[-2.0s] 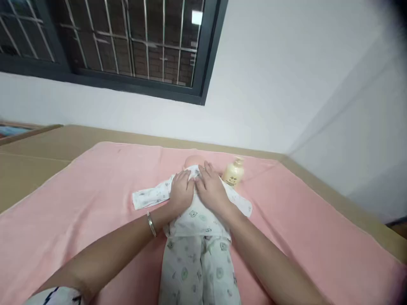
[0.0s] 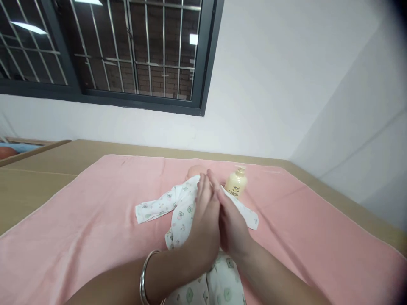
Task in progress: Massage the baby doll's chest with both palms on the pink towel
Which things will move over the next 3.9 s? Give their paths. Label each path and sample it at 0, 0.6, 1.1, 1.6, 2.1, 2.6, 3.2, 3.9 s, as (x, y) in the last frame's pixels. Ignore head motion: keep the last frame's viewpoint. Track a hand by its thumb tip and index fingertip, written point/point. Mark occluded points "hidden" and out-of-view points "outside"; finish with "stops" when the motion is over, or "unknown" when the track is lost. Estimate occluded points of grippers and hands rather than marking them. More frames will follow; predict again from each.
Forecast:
left hand: (209, 193)/(205, 173) (227, 210)/(215, 169) unknown
right hand: (216, 185)/(208, 171) (224, 229)/(206, 200) (208, 189)/(203, 172) (199, 190)/(191, 183) (201, 190)/(199, 182) (199, 195)/(196, 188) (204, 190)/(200, 190) (203, 190)/(200, 181)

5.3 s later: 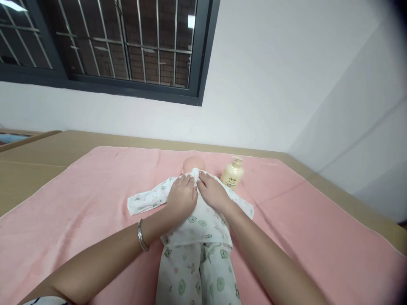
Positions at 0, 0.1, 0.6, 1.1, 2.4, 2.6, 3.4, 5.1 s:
left hand: (193, 186)/(194, 177) (194, 186)/(195, 177) (193, 183)/(193, 174) (192, 183)/(192, 174) (192, 186)/(194, 179) (191, 186)/(195, 181) (188, 185)/(191, 185) (189, 185)/(193, 180)
right hand: (199, 179)/(194, 175) (199, 179)/(195, 174) (199, 182)/(196, 173) (199, 181)/(195, 173) (199, 181)/(195, 184) (198, 181)/(195, 178) (196, 182)/(193, 184) (198, 182)/(193, 179)

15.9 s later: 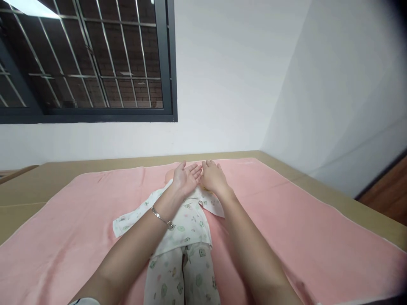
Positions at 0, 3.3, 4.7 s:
left hand: (186, 161)/(198, 163) (170, 193)/(172, 185) (166, 192)/(170, 186)

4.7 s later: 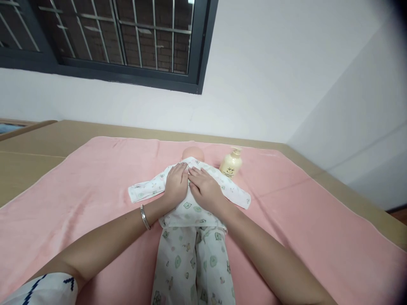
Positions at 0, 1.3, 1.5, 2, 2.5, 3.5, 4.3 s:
left hand: (185, 170)/(189, 164) (193, 179)/(193, 170) (190, 170)/(192, 165) (194, 181)/(194, 170) (191, 176)/(191, 167) stops
right hand: (191, 182)/(185, 172) (197, 174)/(201, 166) (196, 177)/(197, 170) (197, 173)/(199, 164) (198, 175)/(194, 170) stops

